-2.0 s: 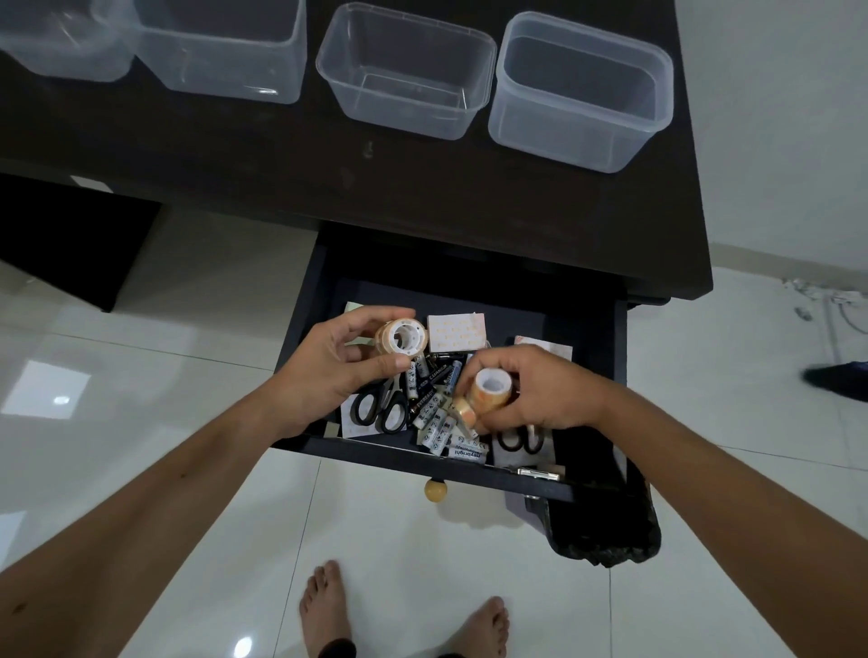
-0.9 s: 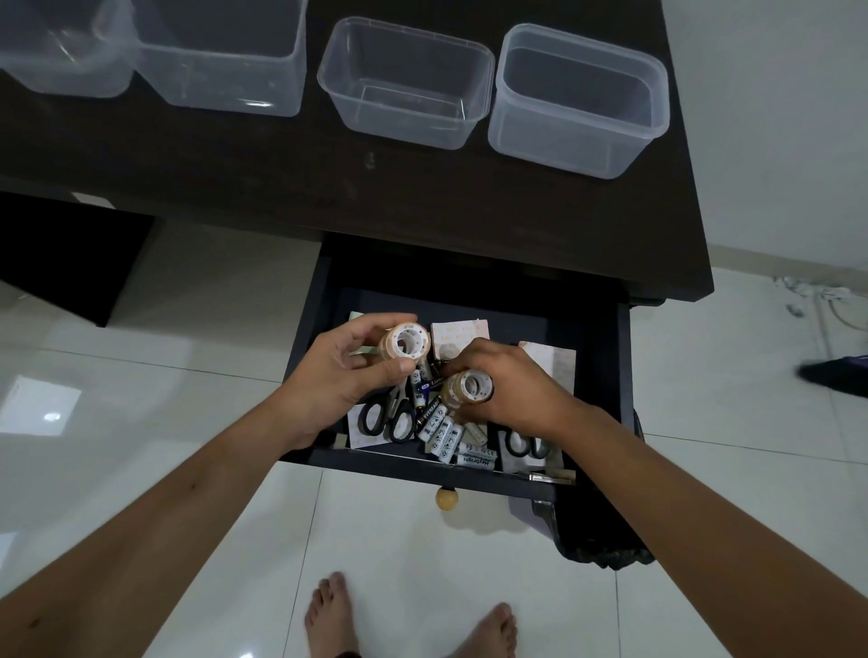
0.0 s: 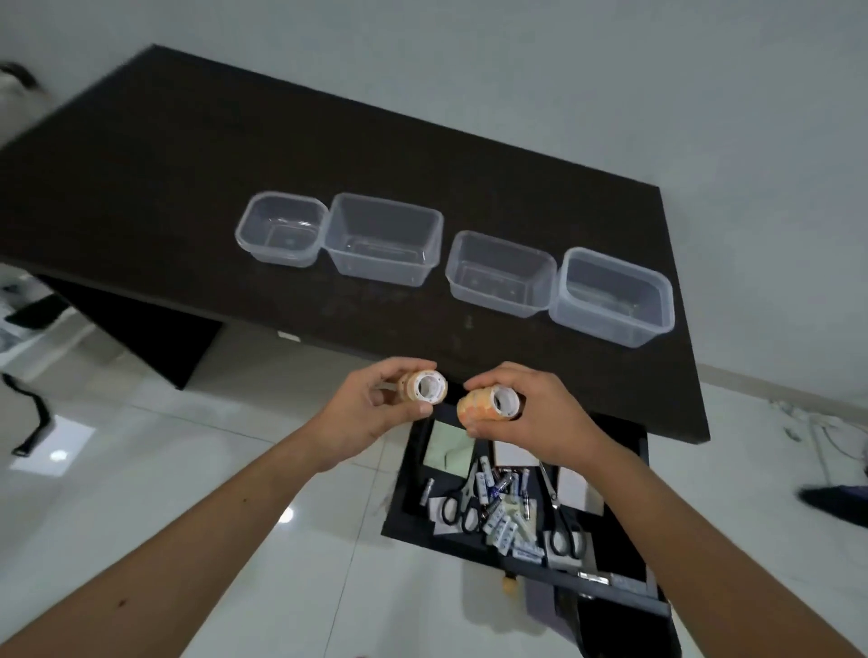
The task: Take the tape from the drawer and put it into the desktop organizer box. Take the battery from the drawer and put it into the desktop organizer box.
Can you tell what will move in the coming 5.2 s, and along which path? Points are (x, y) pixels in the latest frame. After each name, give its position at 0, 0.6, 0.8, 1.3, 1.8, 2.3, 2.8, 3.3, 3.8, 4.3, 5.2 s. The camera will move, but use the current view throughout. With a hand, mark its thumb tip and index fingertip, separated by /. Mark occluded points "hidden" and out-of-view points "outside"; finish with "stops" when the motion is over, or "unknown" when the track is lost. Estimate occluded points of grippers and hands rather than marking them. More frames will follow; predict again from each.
stack of yellowish tape rolls: (425, 387) (306, 261) (275, 233) (268, 217) (271, 235) (271, 235) (271, 235) hidden hidden hidden hidden
stack of yellowish tape rolls: (488, 404) (377, 248) (342, 219) (304, 215) (302, 229) (302, 229) (302, 229) hidden hidden hidden hidden
handful of batteries: hidden hidden hidden hidden hidden hidden hidden hidden (521, 520) (526, 518) (560, 497)
left hand: (429, 411)/(434, 369) (311, 269)/(310, 232) (278, 236)/(275, 198) (265, 217)/(263, 174) (262, 216)/(256, 175) (348, 280)/(344, 240) (501, 463)/(498, 424) (507, 491)/(506, 463) (502, 498)/(504, 473) (497, 485)/(516, 467) (523, 501)/(509, 483)
right hand: (469, 433)/(466, 389) (356, 262)/(353, 228) (324, 231)/(318, 198) (279, 221)/(276, 189) (295, 216)/(293, 183) (403, 276)/(408, 242) (557, 463)/(556, 428) (549, 522)/(548, 498) (524, 534)/(531, 519) (529, 528)/(534, 520) (530, 509)/(532, 483)

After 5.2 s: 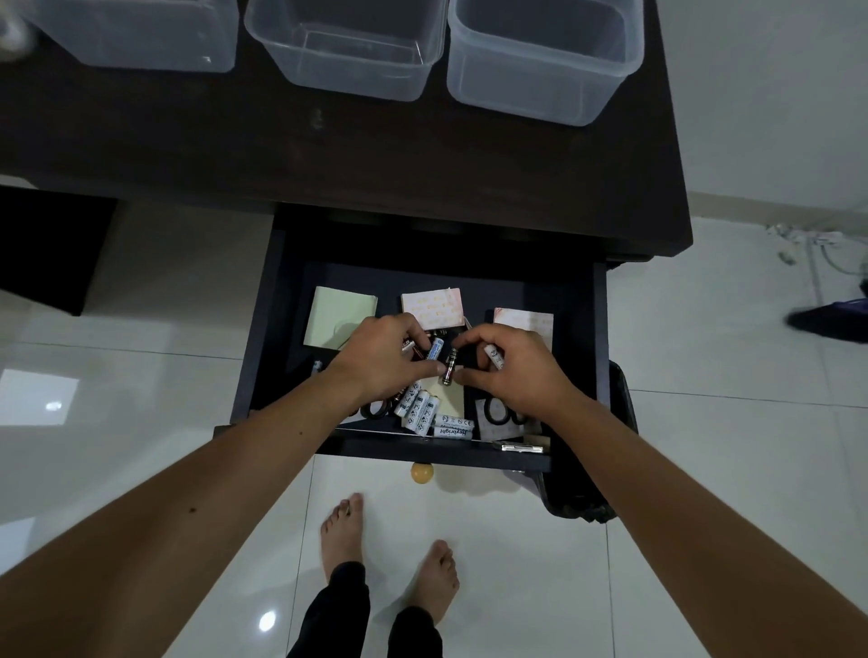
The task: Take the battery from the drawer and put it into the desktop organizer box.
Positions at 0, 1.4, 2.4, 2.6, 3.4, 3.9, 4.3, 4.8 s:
handful of batteries: (408, 347) (384, 332) (402, 332) (397, 328) (349, 318) (358, 328) (358, 348) (362, 353)
handful of batteries: (492, 355) (481, 341) (505, 343) (508, 352) (448, 334) (448, 361) (447, 371) (465, 355)
left hand: (445, 369)/(426, 350) (419, 347)/(410, 340) (426, 337)/(425, 328) (422, 326)/(423, 327) (381, 315)/(394, 309) (380, 336)/(381, 326) (389, 372)/(392, 351) (393, 381)/(400, 349)
right hand: (454, 376)/(455, 345) (449, 358)/(449, 349) (484, 325)/(474, 316) (472, 325)/(487, 334) (420, 341)/(428, 344) (425, 382)/(421, 374) (414, 401)/(414, 384) (434, 371)/(438, 363)

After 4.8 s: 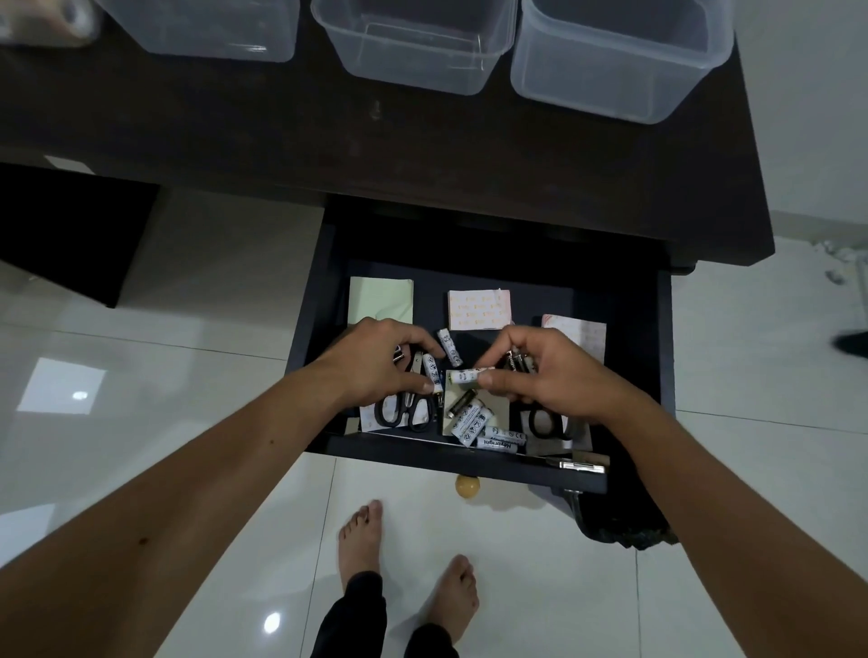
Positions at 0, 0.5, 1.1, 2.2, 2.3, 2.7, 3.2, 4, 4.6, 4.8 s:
handful of batteries: (404, 355) (418, 370) (415, 336) (405, 328) (408, 329) (425, 349) (420, 331) (416, 338) (418, 356) (424, 360)
handful of batteries: (515, 362) (523, 355) (516, 369) (526, 374) (529, 375) (529, 359) (540, 369) (508, 393) (508, 391) (524, 371)
left hand: (436, 387)/(443, 353) (440, 387)/(436, 363) (444, 341)/(428, 340) (442, 345)/(430, 337) (448, 347)/(441, 334) (443, 367)/(448, 349) (449, 332)/(438, 343) (451, 360)/(439, 346) (440, 402)/(451, 365) (449, 398)/(448, 366)
right hand: (481, 378)/(485, 370) (511, 311)/(496, 348) (468, 360)/(489, 371) (489, 362)/(468, 350) (492, 357)/(467, 350) (490, 366)/(505, 369) (506, 366)/(496, 365) (476, 426)/(465, 399) (476, 417)/(478, 407) (489, 384)/(493, 380)

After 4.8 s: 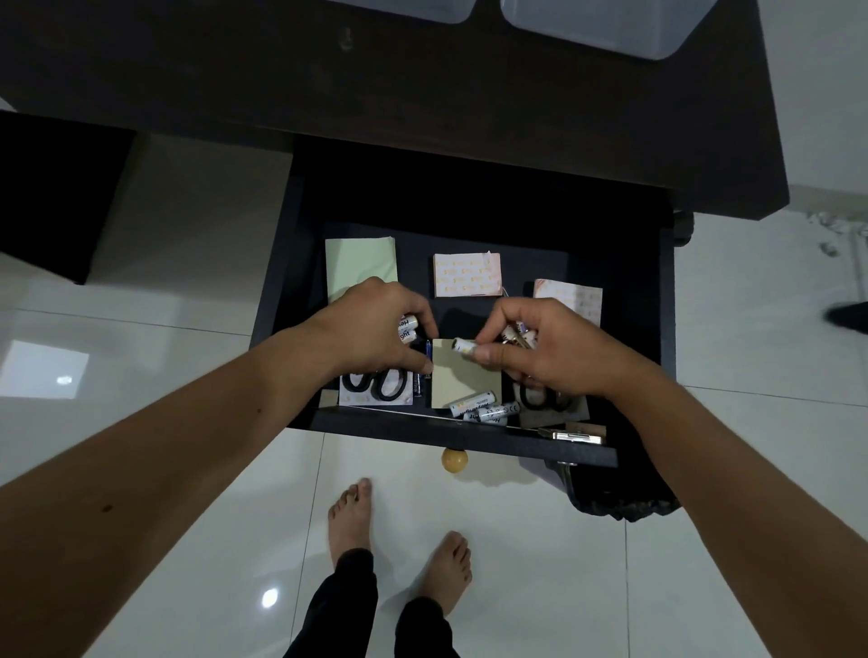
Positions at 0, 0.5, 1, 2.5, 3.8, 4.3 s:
handful of batteries: (408, 328) (399, 322) (400, 306) (408, 317) (420, 342) (418, 339)
handful of batteries: (515, 338) (516, 343) (500, 377) (528, 393) (524, 390) (507, 394)
left hand: (435, 368)/(434, 335) (435, 355)/(413, 333) (438, 333)/(421, 318) (451, 337)/(425, 331) (454, 385)/(445, 365) (447, 373)/(445, 359)
right hand: (478, 352)/(482, 348) (480, 354)/(487, 345) (471, 422)/(467, 394) (496, 421)/(490, 409) (508, 418)/(488, 407) (494, 418)/(457, 399)

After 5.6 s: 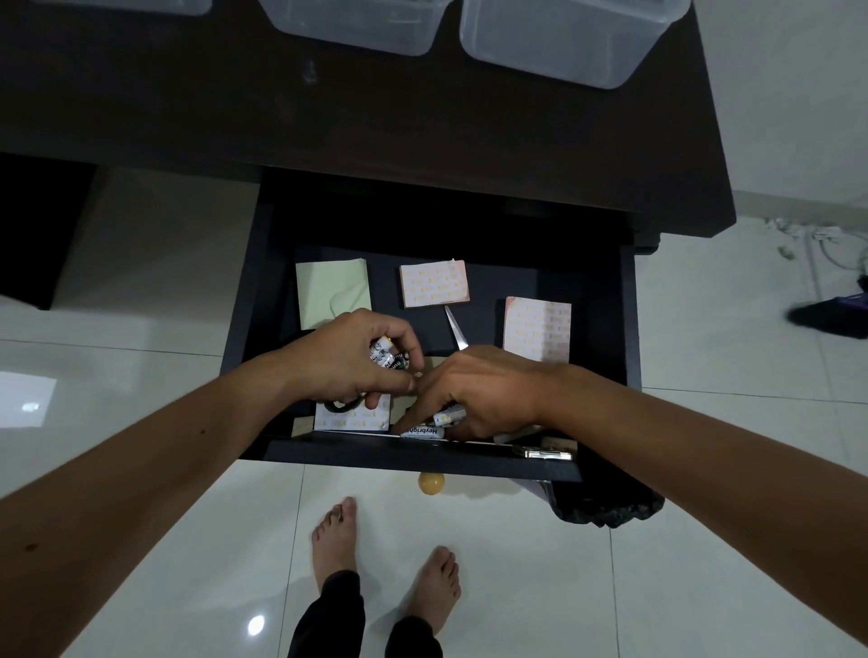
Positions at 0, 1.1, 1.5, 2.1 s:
handful of batteries: (387, 355) (379, 334) (335, 326) (256, 311)
handful of batteries: (450, 414) (469, 327) (461, 328) (422, 315)
left hand: (411, 384)/(415, 368) (438, 349)/(424, 348) (379, 330)/(391, 311) (302, 302)/(320, 247)
right hand: (441, 429)/(387, 419) (431, 372)/(425, 304) (432, 317)/(408, 311) (393, 292)/(369, 284)

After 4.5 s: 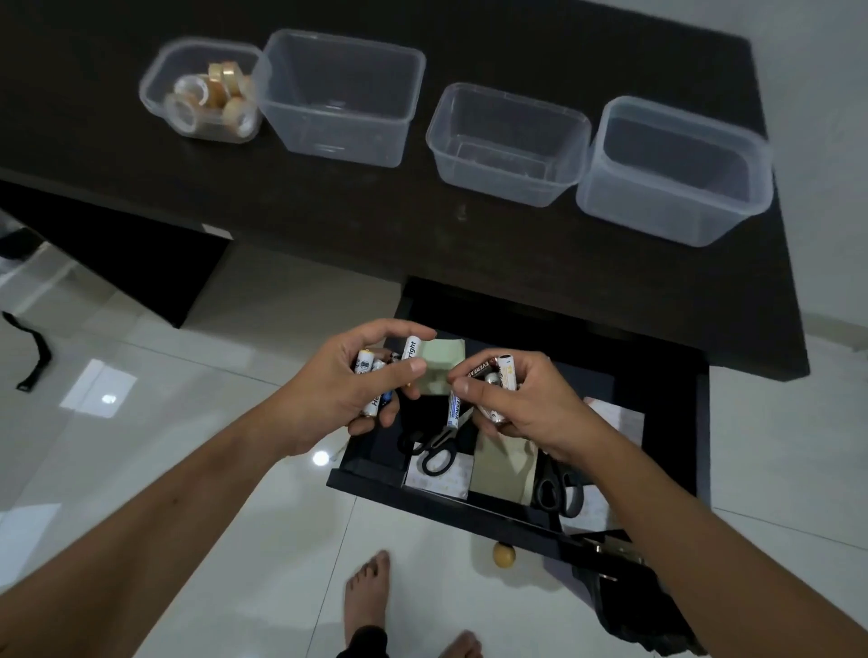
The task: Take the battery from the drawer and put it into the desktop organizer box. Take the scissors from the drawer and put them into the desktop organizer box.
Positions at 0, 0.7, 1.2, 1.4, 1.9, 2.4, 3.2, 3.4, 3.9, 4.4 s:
handful of batteries: (381, 372) (333, 222) (337, 106) (348, 136) (349, 160) stops
handful of batteries: (490, 387) (450, 222) (406, 129) (410, 146) (386, 162) stops
small black-handled scissors: (439, 441) (439, 441) (439, 441) (439, 441) (439, 441) (439, 441) (439, 441) (439, 441) (455, 462) (478, 426)
large black-handled scissors: (557, 482) (557, 482) (557, 482) (557, 482) (557, 482) (557, 482) (557, 482) (557, 482) (543, 482) (576, 463)
left hand: (423, 364)/(435, 334) (362, 193)/(374, 178) (350, 76)/(354, 60) (356, 120)/(364, 90) (347, 101)/(353, 73) (402, 133)/(407, 109) (483, 455)/(492, 426) (472, 463)/(477, 421) (470, 480)/(474, 443) (496, 429)/(499, 421)
right hand: (454, 384)/(452, 383) (414, 188)/(398, 187) (364, 78)/(362, 90) (375, 105)/(368, 106) (406, 115)/(390, 97) (456, 127)/(442, 114) (570, 483)/(569, 459) (561, 499)/(562, 464) (550, 506)/(551, 476) (590, 468)/(583, 461)

